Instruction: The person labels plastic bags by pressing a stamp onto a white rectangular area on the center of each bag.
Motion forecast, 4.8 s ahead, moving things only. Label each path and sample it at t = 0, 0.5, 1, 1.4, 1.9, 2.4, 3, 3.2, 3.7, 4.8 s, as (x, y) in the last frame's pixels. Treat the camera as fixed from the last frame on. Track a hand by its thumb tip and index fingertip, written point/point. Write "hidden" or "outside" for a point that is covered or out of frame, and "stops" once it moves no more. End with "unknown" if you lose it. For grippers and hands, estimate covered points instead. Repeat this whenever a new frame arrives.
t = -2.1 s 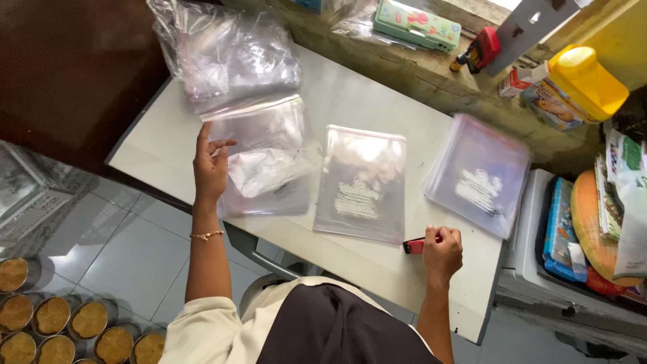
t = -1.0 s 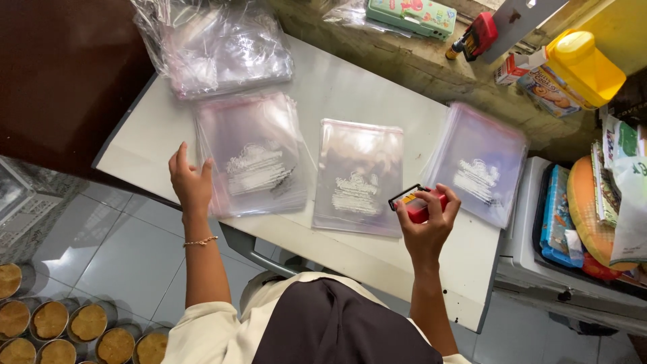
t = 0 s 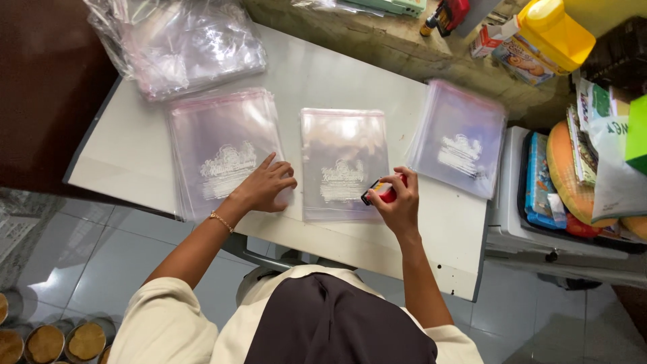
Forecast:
red self-inking stamp: (382, 192) (382, 188) (382, 191) (382, 191) (378, 191) (380, 193) (409, 204) (413, 217) (415, 225) (413, 225)
clear printed plastic bag: (345, 165) (345, 165) (346, 167) (344, 168) (347, 168) (349, 169) (347, 167) (345, 162) (253, 146) (236, 160)
left hand: (283, 206)/(289, 187) (324, 164)/(309, 143) (328, 159)/(335, 145) (323, 162)/(313, 144) (322, 162)/(317, 145) (326, 161)/(320, 147) (330, 158)/(328, 143) (329, 152)/(327, 135) (230, 138)/(206, 117) (191, 159)/(171, 141)
right hand: (369, 190)/(381, 182) (360, 183)/(372, 177) (367, 187)/(373, 186) (369, 187)/(375, 187) (367, 190)/(373, 191) (370, 192)/(374, 192) (430, 197)/(425, 196) (441, 213)/(428, 209) (444, 223)/(433, 215) (437, 223)/(430, 213)

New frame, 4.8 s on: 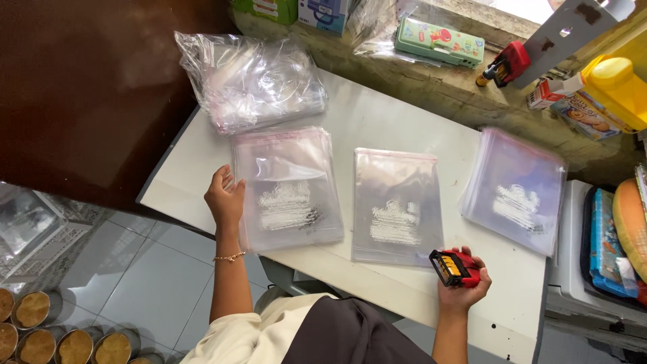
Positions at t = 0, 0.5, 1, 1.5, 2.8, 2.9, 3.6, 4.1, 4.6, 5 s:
red self-inking stamp: (456, 269) (451, 258) (427, 239) (418, 247) (423, 249) (422, 248) (423, 247) (466, 265) (473, 281) (470, 277)
clear printed plastic bag: (397, 207) (397, 207) (397, 207) (397, 207) (397, 210) (395, 210) (393, 211) (391, 199) (299, 182) (287, 190)
left hand: (244, 185)/(229, 167) (246, 178)/(236, 165) (326, 184)/(325, 173) (360, 198)/(358, 185) (369, 191)/(370, 188) (363, 194)/(366, 187) (391, 197)/(396, 193) (364, 203)/(371, 181) (290, 171)/(263, 148) (255, 184)/(227, 164)
right hand: (483, 270)/(476, 259) (472, 248)/(472, 250) (412, 226)/(421, 227) (415, 232)/(418, 234) (420, 238)/(420, 240) (420, 238)/(420, 239) (415, 236)/(419, 238) (498, 271)/(484, 264) (503, 285)/(491, 274) (500, 280)/(487, 271)

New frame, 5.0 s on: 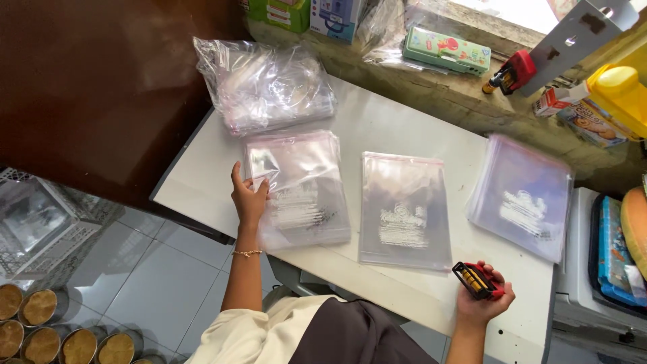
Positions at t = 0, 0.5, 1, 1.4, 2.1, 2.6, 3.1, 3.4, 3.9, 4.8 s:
red self-inking stamp: (478, 281) (474, 281) (471, 277) (459, 271) (437, 241) (435, 245) (431, 247) (433, 246) (430, 248) (433, 251)
left hand: (266, 184)/(239, 163) (259, 185)/(242, 167) (269, 157)/(256, 143) (270, 153)/(257, 140) (349, 204)/(352, 190) (386, 204)/(376, 180) (398, 215)/(372, 180) (397, 211)/(390, 191) (396, 204)/(386, 183) (397, 207)/(398, 200)
right hand: (509, 285)/(496, 275) (505, 287)/(493, 274) (501, 280)/(489, 271) (485, 268)/(479, 259) (422, 231)/(429, 236) (428, 233)/(431, 240) (425, 239)/(429, 244) (427, 239)/(430, 242) (423, 241)/(427, 244) (429, 242)/(431, 246)

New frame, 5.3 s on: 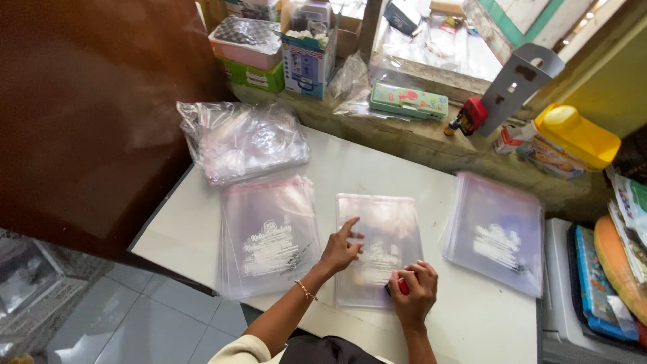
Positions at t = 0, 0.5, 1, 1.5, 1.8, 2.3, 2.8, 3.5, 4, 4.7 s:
red self-inking stamp: (399, 286) (453, 317) (435, 305) (432, 306) (429, 307) (421, 310) (418, 304) (407, 286) (390, 290) (384, 292)
clear printed plastic bag: (377, 250) (275, 230) (270, 236) (263, 235) stops
left hand: (360, 246)/(357, 216) (257, 233)/(234, 211) (240, 241)/(223, 224) (258, 239)/(236, 221) (318, 298)/(326, 243) (324, 295)/(332, 242) (313, 291)/(326, 255) (329, 288)/(332, 254) (346, 251)/(334, 228) (344, 243)/(326, 212)
right hand: (396, 274)/(398, 277) (478, 320)/(471, 321) (459, 306)/(451, 306) (455, 306)/(450, 304) (451, 307)/(445, 308) (442, 309)/(436, 311) (438, 298)/(434, 306) (402, 278)/(406, 284) (386, 275)/(390, 280) (375, 258)/(388, 250)

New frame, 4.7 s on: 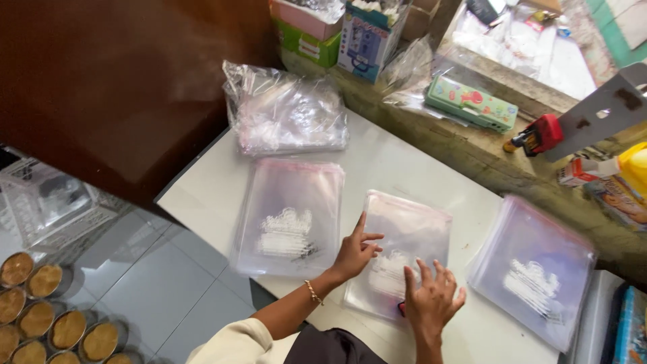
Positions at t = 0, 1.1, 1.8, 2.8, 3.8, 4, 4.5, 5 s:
red self-inking stamp: (406, 306) (412, 307) (431, 308) (468, 313) (449, 302) (448, 302) (443, 301) (430, 302)
clear printed plastic bag: (398, 255) (403, 260) (403, 259) (337, 217) (297, 220) stops
left hand: (374, 247)/(362, 210) (377, 251)/(378, 230) (380, 261)/(373, 215) (315, 232)/(318, 203) (262, 232)/(264, 208) (260, 227)/(257, 204) (256, 222)/(254, 205) (268, 216)/(267, 205)
right hand: (405, 269)/(419, 263) (394, 274)/(418, 268) (410, 310)/(456, 282) (472, 309)/(498, 309) (438, 299)/(476, 294) (434, 297)/(472, 292) (423, 297)/(457, 289) (401, 300)/(434, 285)

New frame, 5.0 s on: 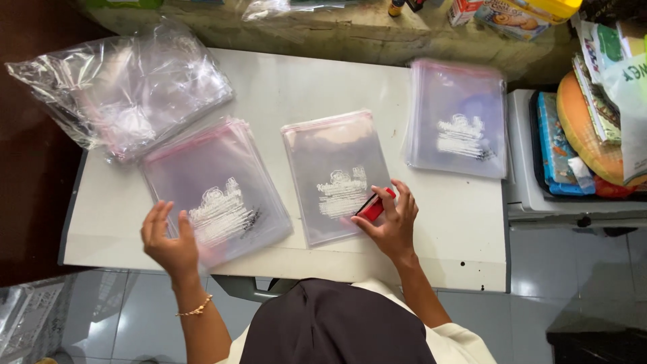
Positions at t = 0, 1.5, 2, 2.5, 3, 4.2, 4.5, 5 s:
red self-inking stamp: (374, 206) (367, 209) (364, 210) (390, 199) (413, 199) (414, 205) (402, 207) (375, 211)
clear printed plastic bag: (337, 178) (335, 177) (334, 179) (336, 176) (335, 175) (220, 202) stops
left hand: (182, 213)/(172, 204) (315, 177)/(307, 161) (313, 175)/(307, 161) (315, 181)/(306, 163) (310, 182)/(296, 149) (186, 210)/(162, 200) (204, 206)/(183, 189) (290, 175)/(280, 155)
right hand: (349, 219)/(372, 189) (353, 204)/(360, 207) (351, 206)/(358, 207) (395, 186)/(395, 188) (445, 186)/(427, 188) (438, 198)/(428, 192) (420, 196)/(414, 195) (357, 209)/(363, 203)

